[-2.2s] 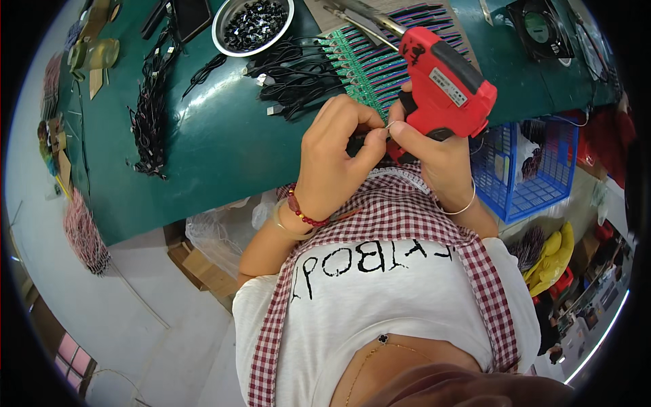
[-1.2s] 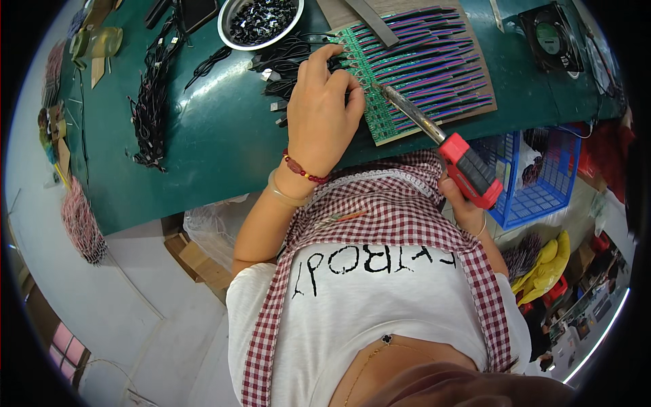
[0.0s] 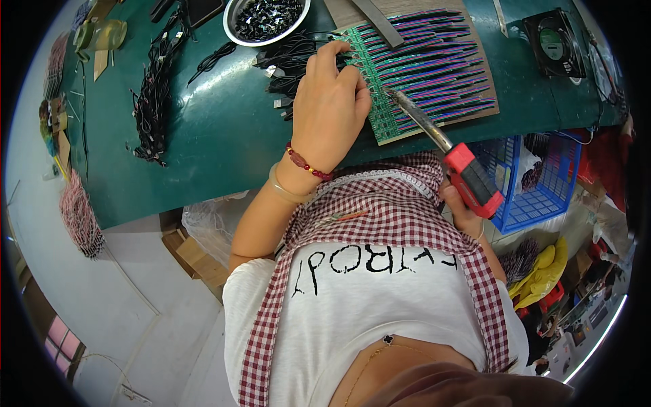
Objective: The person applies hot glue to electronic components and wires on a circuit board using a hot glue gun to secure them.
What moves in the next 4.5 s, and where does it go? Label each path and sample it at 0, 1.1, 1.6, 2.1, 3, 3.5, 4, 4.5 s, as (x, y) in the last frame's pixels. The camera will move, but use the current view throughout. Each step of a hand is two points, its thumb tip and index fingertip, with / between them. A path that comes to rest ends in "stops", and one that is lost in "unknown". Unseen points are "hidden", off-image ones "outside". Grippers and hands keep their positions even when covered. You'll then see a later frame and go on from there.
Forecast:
red soldering gun: (465, 168) (471, 167) (498, 154) (519, 134) (450, 96) (469, 95) (457, 98) (458, 98)
black USB cable: (342, 62) (344, 60) (315, 102) stops
black USB cable: (212, 61) (212, 61) (212, 61) (222, 100) (369, 159) (379, 166) (366, 154) (367, 151)
left hand: (360, 89)/(355, 85) (360, 90)/(355, 85) (227, 51)/(217, 39) (243, 96)/(238, 86) (382, 154)/(374, 145) (396, 155)/(387, 150) (387, 146)/(380, 143) (388, 137)/(384, 134)
right hand: (439, 190)/(443, 181) (443, 189)/(446, 181) (475, 172)/(473, 149) (490, 156)/(490, 129) (401, 140)/(406, 117) (415, 137)/(425, 102) (407, 143)/(419, 101) (420, 133)/(422, 116)

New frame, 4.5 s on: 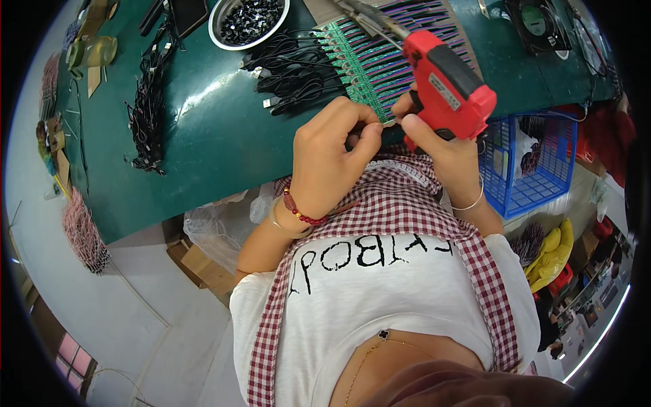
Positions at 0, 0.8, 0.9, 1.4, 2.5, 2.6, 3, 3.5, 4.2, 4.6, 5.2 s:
red soldering gun: (440, 79) (472, 133) (465, 142) (454, 153) (457, 158) (462, 158) (467, 155) (510, 116) (518, 104) (515, 92) (517, 88)
bundle of black USB cables: (150, 102) (150, 102) (150, 102) (150, 102) (150, 102) (150, 102) (150, 102) (150, 102) (154, 110) (146, 141) (152, 131)
black USB cable: (353, 140) (327, 69) (325, 69) (328, 67) (326, 67) (326, 69) (328, 66) (301, 115) stops
left hand: (373, 125)/(370, 123) (346, 88)/(342, 87) (346, 87)/(341, 87) (347, 85)/(341, 84) (347, 88)/(340, 85) (346, 89)/(340, 86) (348, 87)/(341, 84) (203, 55)/(176, 46) (180, 42)/(167, 34) (178, 100)/(149, 98) (179, 141)/(167, 137)
right hand: (405, 118)/(406, 102) (447, 158)/(449, 135) (445, 167)/(447, 146) (433, 179)/(437, 169) (435, 180)/(440, 168) (438, 181)/(442, 169) (442, 178)/(444, 169) (492, 134)/(482, 113) (501, 121)/(493, 101) (496, 108)/(486, 88) (501, 106)/(490, 87)

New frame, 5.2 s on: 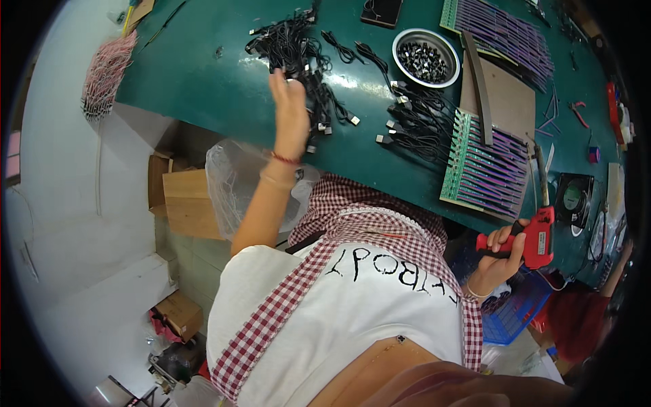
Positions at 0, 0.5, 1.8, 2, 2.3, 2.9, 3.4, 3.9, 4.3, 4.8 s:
red soldering gun: (539, 229) (541, 226) (541, 223) (540, 226) (540, 224) (540, 219) (539, 216) (538, 214) (498, 185) (514, 196)
black USB cable: hidden hidden hidden (362, 98) (335, 54) (358, 47) (354, 75) (395, 125) (436, 185) (435, 186)
left hand: (296, 84)/(279, 71) (355, 125)/(364, 116) (359, 70)/(365, 66) (358, 99)/(365, 93) (346, 53)/(347, 53) (364, 35)/(369, 43) (357, 78)/(344, 70) (385, 90)/(381, 95) (450, 186)/(443, 186) (454, 195)/(447, 196)
right hand: (523, 235)/(523, 220) (525, 233)/(523, 216) (525, 230)/(523, 211) (523, 231)/(522, 214) (522, 229)/(522, 213) (524, 227)/(521, 210) (523, 221)/(521, 206) (513, 220)/(516, 204) (464, 193)/(480, 181) (473, 204)/(493, 184)

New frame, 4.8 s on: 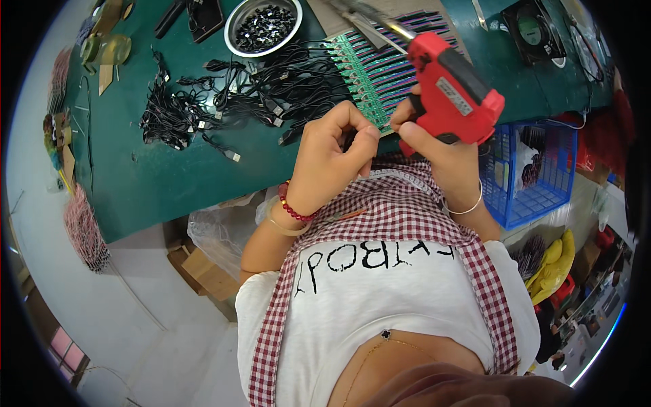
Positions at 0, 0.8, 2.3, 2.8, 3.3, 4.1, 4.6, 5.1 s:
red soldering gun: (448, 81) (447, 79) (466, 167) (465, 173) (470, 172) (463, 173) (480, 166) (506, 130)
black USB cable: (347, 140) (361, 136) (347, 80) (348, 80) (350, 79) (354, 77) (352, 77) (304, 121)
left hand: (375, 132)/(369, 138) (373, 127)/(374, 123) (357, 107)/(354, 103) (358, 105)/(356, 99) (358, 104)/(357, 97) (359, 102)/(357, 96) (358, 103)/(357, 96) (323, 118)/(317, 99)
right hand: (403, 127)/(413, 86) (406, 122)/(412, 98) (443, 189)/(447, 179) (443, 194)/(446, 183) (447, 193)/(449, 182) (443, 194)/(446, 183) (456, 186)/(454, 173) (491, 147)/(479, 128)

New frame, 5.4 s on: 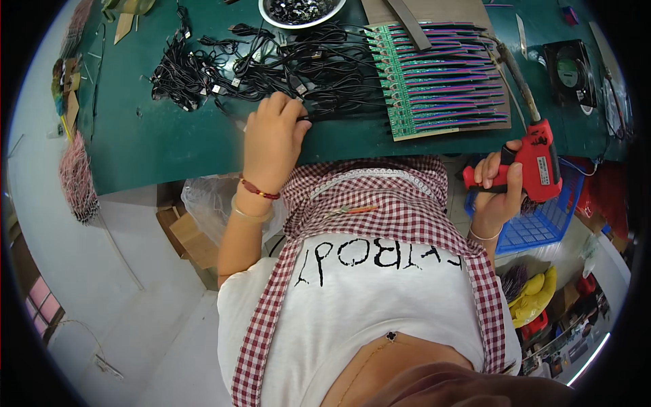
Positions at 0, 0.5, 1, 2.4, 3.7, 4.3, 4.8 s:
red soldering gun: (537, 151) (529, 152) (535, 152) (477, 94) (472, 98) (482, 105) (469, 97)
black USB cable: hidden hidden (264, 45) (386, 131) (417, 135) (385, 136) (390, 141)
left hand: (305, 124)/(301, 114) (280, 102)/(282, 98) (258, 54)/(255, 44) (416, 133)/(407, 134) (403, 132)/(408, 127) (414, 138)/(408, 134) (413, 138)/(410, 133)
right hand: (519, 163)/(511, 140) (510, 166)/(502, 143) (515, 163)/(508, 141) (429, 126)/(431, 115) (430, 134)/(433, 119) stops

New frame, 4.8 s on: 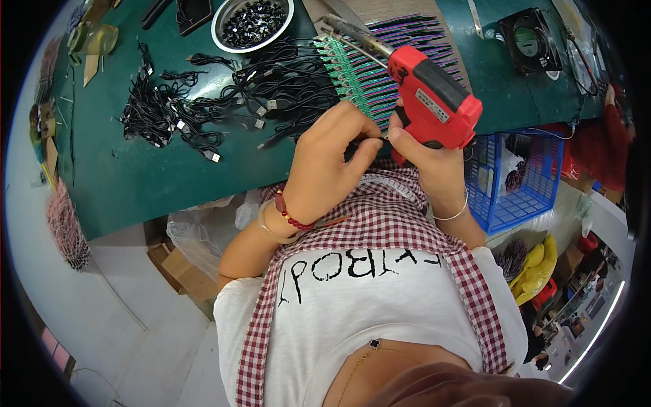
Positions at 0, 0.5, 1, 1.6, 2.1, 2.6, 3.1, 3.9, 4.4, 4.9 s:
red soldering gun: (426, 90) (471, 132) (451, 99) (447, 91) (471, 115) (457, 177) (460, 182) (456, 187) (484, 165) (519, 139)
black USB cable: (353, 149) (343, 127) (354, 157) (355, 152) (336, 94) hidden hidden hidden hidden (300, 128)
left hand: (375, 141)/(370, 137) (358, 121)/(355, 115) (372, 142)/(369, 138) (371, 141)/(366, 136) (355, 117)/(352, 113) (351, 114)/(347, 112) (349, 109)/(345, 109) (349, 112)/(348, 107) (347, 110)/(349, 104) (228, 106)/(222, 90)
right hand: (391, 130)/(396, 115) (439, 157)/(445, 130) (394, 139)/(411, 100) (393, 135)/(412, 94) (438, 141)/(441, 117) (436, 198)/(436, 189) (435, 201)/(437, 193) (431, 206)/(435, 196) (465, 185)/(458, 159) (505, 152)/(493, 129)

